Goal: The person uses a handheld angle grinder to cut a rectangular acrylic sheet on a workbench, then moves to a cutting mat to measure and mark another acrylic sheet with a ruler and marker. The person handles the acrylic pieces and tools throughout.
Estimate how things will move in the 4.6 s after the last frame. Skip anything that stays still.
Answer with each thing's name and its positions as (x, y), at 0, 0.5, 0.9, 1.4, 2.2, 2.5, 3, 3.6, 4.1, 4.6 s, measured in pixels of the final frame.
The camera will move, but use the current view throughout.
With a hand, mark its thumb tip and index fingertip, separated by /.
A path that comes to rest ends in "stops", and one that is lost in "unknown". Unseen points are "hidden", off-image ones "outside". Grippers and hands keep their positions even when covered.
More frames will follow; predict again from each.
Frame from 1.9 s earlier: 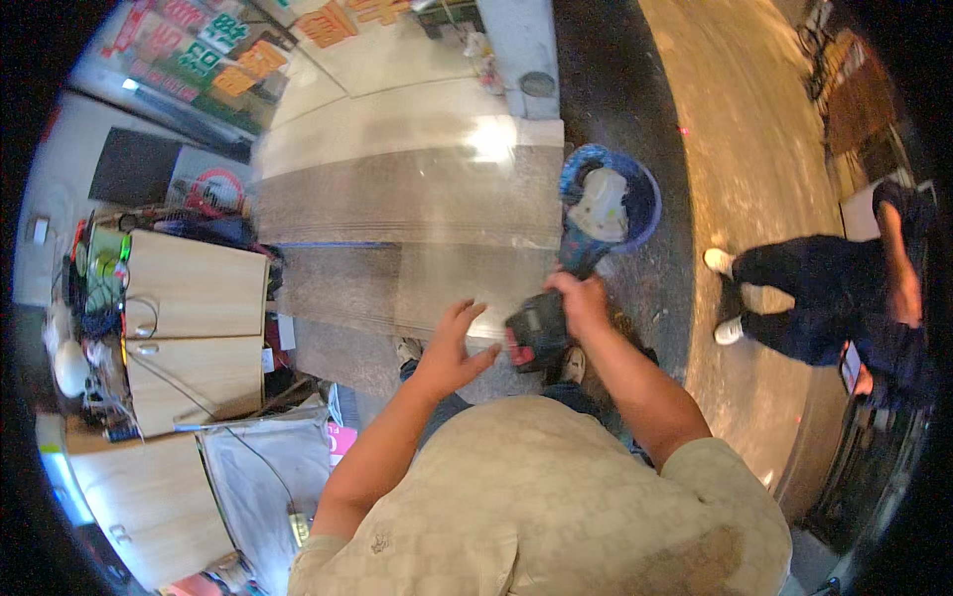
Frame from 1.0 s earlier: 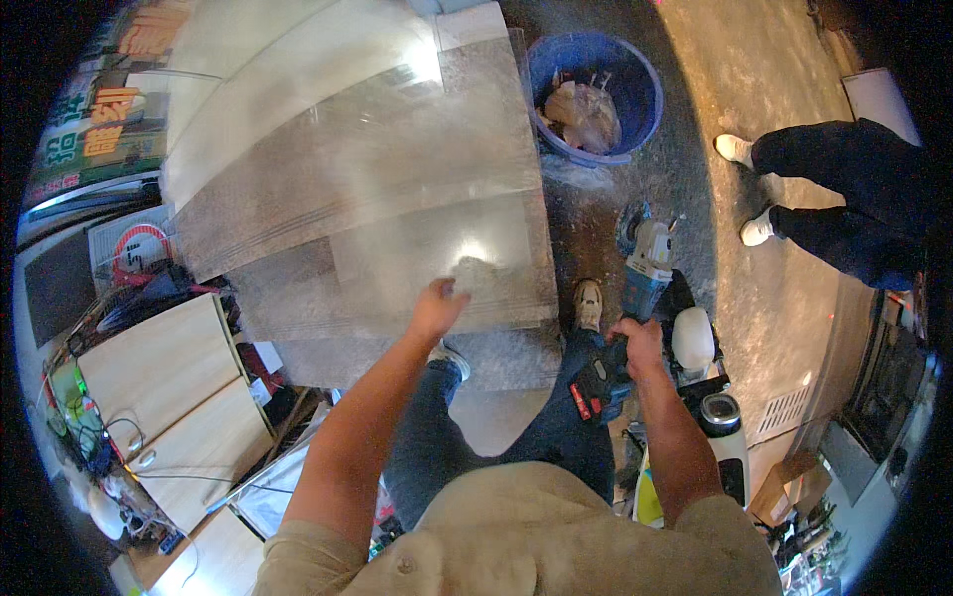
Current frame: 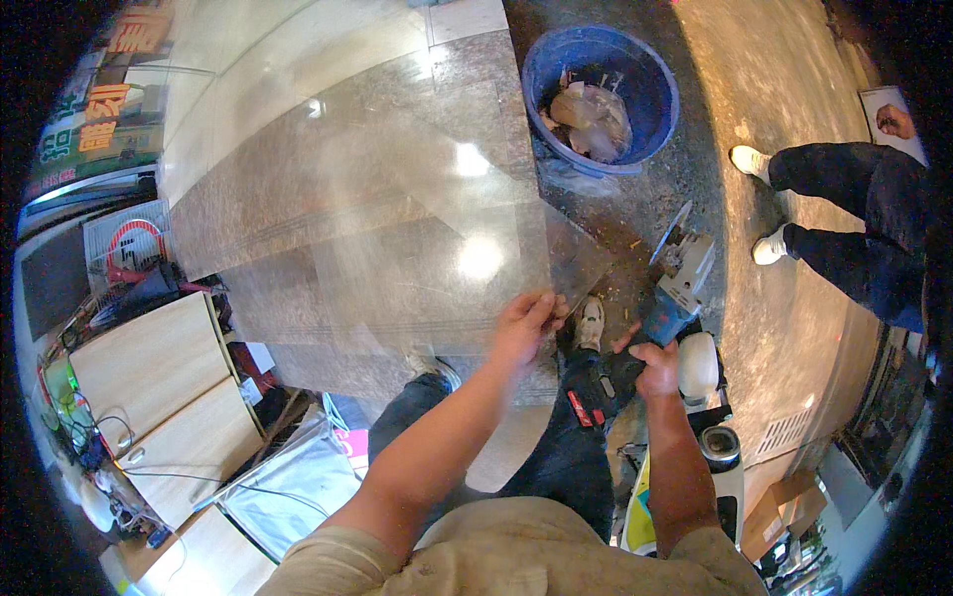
blue cordless angle grinder: (661, 322) (668, 338) (672, 338) (632, 300) (647, 309) (650, 320) (605, 291) (619, 291) (612, 318) (622, 347)
long clear acrylic sheet: (479, 223) (504, 172) (506, 165) (471, 177) stops
left hand: (548, 297)/(554, 290) (594, 228)/(602, 225) (600, 207)/(605, 207) (596, 443)/(584, 349) (589, 441)/(574, 368) (497, 282)/(489, 238) (563, 454)/(554, 356) (565, 461)/(567, 362) (560, 464)/(552, 381) (553, 484)/(553, 408)
right hand: (635, 352)/(634, 325) (645, 369)/(648, 347) (647, 367)/(649, 346) (608, 315)/(604, 311) (600, 331)/(626, 319) (612, 345)/(625, 326) (576, 317)/(640, 272) (595, 320)/(597, 304) (578, 350)/(601, 331) (664, 345)/(605, 336)

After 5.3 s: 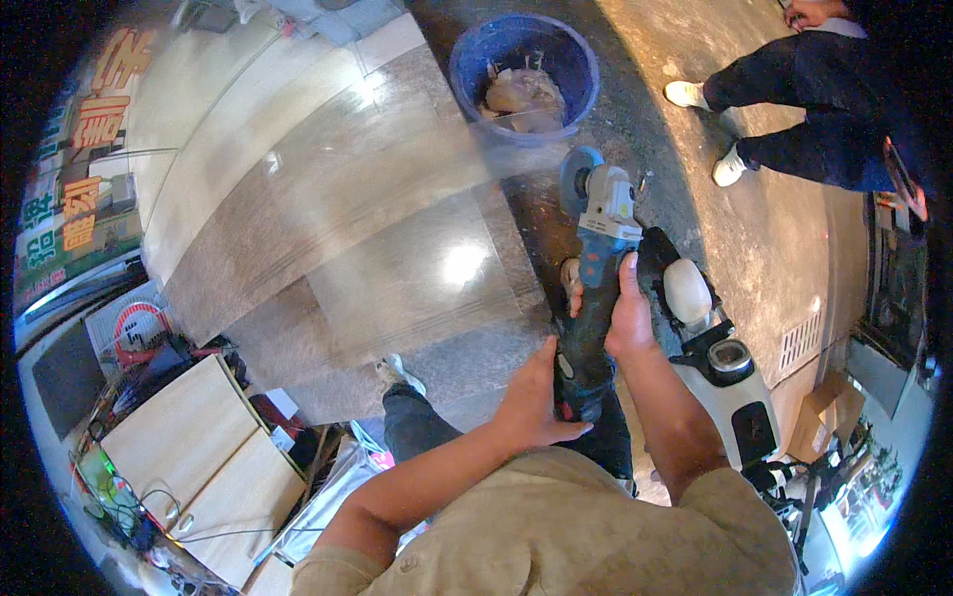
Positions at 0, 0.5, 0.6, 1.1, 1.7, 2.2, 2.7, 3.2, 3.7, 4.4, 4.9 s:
blue cordless angle grinder: (600, 265) (613, 258) (611, 254) (612, 236) (586, 226) (542, 136) (540, 129) (541, 126) (528, 128) stops
left hand: (583, 424)/(553, 337) (587, 408)/(557, 326) (589, 406)/(558, 325) (567, 373)/(558, 308) (459, 191)/(439, 140) (468, 180)/(443, 131) (468, 182)/(443, 132) (467, 182)/(442, 132) (461, 184)/(437, 135) stops
right hand: (636, 253)/(587, 262) (651, 239)/(592, 249) (651, 233)/(591, 246) (586, 252)/(600, 234) (560, 246)/(576, 225) (522, 153)/(540, 140) (522, 148)/(540, 133) (520, 146)/(538, 127) (508, 150)/(531, 131) stops

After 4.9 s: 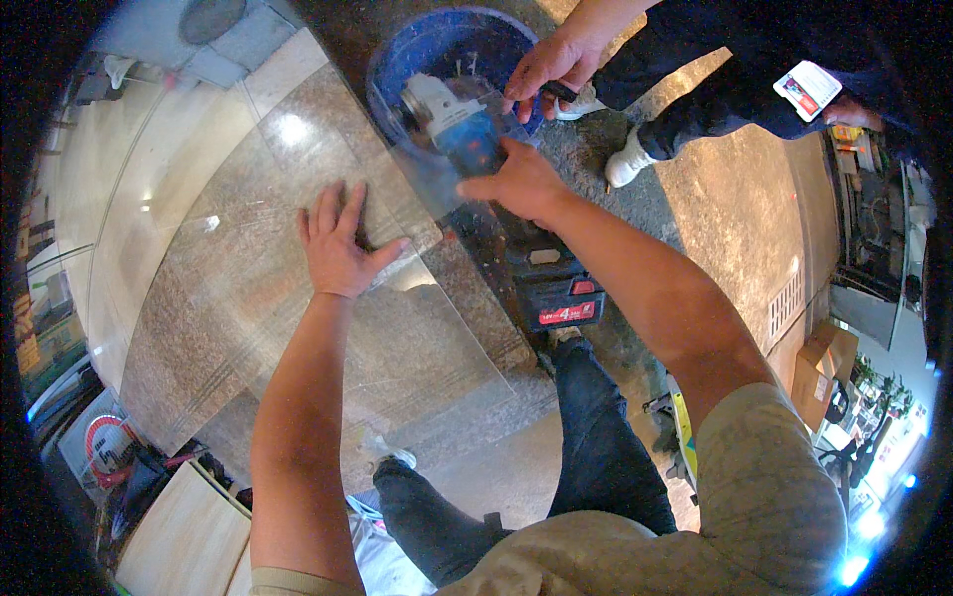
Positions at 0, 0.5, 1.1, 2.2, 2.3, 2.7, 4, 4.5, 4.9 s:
blue cordless angle grinder: (479, 156) (479, 152) (487, 149) (488, 148) (488, 150) (490, 149) (496, 159) stops
right hand: (462, 193)/(483, 157) (461, 193)/(482, 158) (467, 191)/(489, 155) (473, 187)/(498, 155) (469, 189)/(496, 159) (471, 190)/(496, 158) (479, 198)/(500, 166) stops

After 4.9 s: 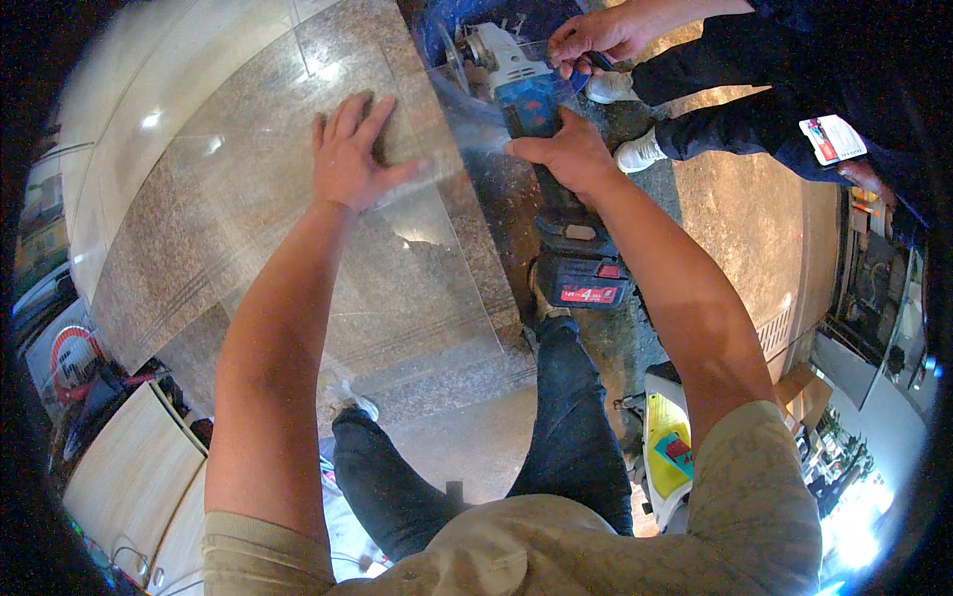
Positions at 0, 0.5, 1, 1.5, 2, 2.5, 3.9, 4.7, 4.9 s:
blue cordless angle grinder: (533, 115) (534, 118) (537, 121) (545, 123) (556, 122) (556, 124) (563, 134) stops
left hand: (419, 165)/(391, 99) (418, 164)/(391, 99) (417, 164)/(393, 97) (427, 161)/(398, 94) (433, 157)/(403, 91) (435, 155)/(405, 89) stops
right hand: (513, 147)/(541, 122) (514, 152)/(535, 130) (516, 153)/(537, 128) (524, 153)/(541, 132) (532, 152)/(552, 135) (533, 156)/(549, 139) (538, 165)/(557, 149) stops

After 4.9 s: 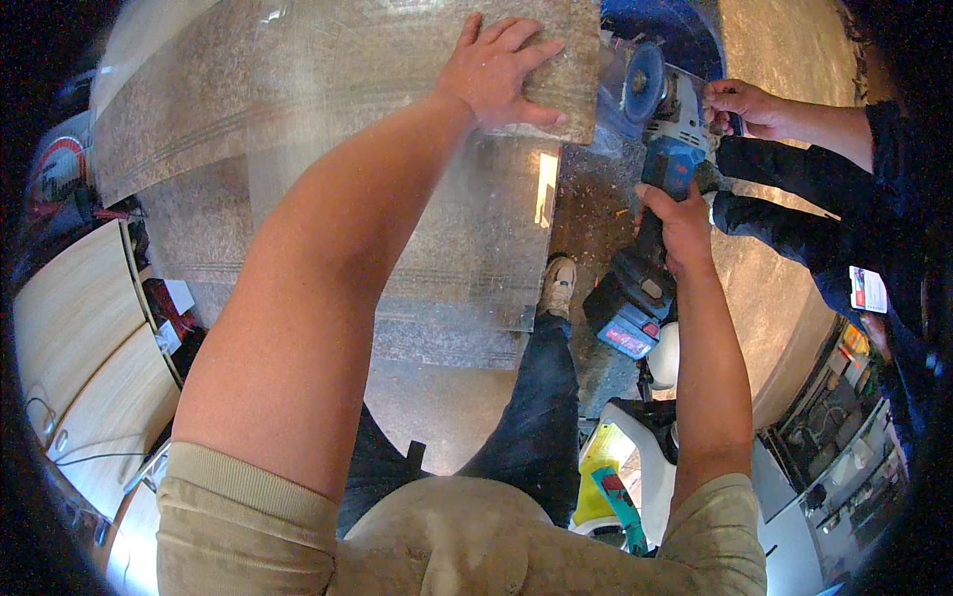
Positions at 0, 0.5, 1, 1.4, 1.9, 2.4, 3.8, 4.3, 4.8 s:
blue cordless angle grinder: (669, 171) (670, 174) (668, 178) (667, 178) (665, 182) (657, 194) (656, 320) (796, 382) (840, 386)
small clear acrylic offcut: hidden hidden hidden hidden hidden (662, 110) (892, 224) hidden hidden
right hand: (638, 187)/(653, 180) (640, 188)/(655, 182) (636, 195)/(651, 185) (636, 195)/(649, 185) (635, 199)/(648, 188) (629, 212)/(646, 198) (636, 350)/(663, 323) (771, 409)/(781, 369) (810, 418)/(830, 378)

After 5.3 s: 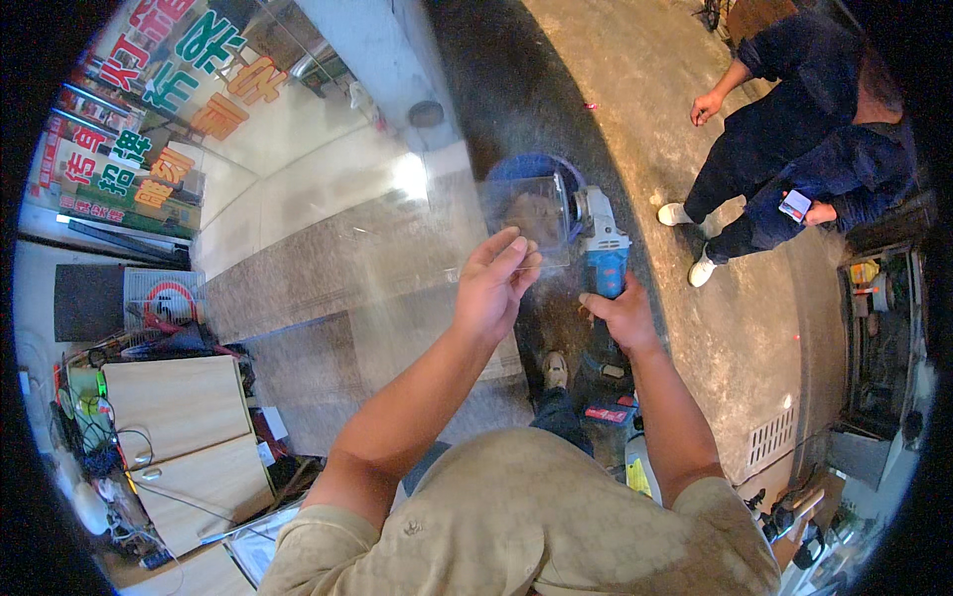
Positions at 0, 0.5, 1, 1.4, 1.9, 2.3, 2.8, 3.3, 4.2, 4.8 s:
blue cordless angle grinder: (606, 276) (606, 277) (612, 276) (611, 279) (611, 287) (613, 291) (619, 282) (623, 287) (618, 290) (613, 298)
small clear acrylic offcut: (515, 222) (521, 223) (527, 234) (524, 225) (518, 207) (519, 212) (516, 254) (492, 327) (471, 374) (454, 384)
left hand: (517, 241)/(513, 231) (521, 241)/(518, 231) (528, 251)/(525, 241) (525, 243)/(522, 234) (521, 221)/(518, 213) (525, 225)/(521, 217) (511, 275)/(509, 266) (468, 305)/(473, 299) (472, 344)/(478, 339) (452, 366)/(457, 346)
right hand: (582, 299)/(597, 279) (583, 299)/(596, 279) (588, 296)/(605, 275) (587, 300)/(603, 278) (587, 308)/(602, 284) (589, 313)/(604, 289) (597, 302)/(612, 283) (605, 303)/(616, 289) (598, 307)/(610, 292) (593, 316)/(606, 299)

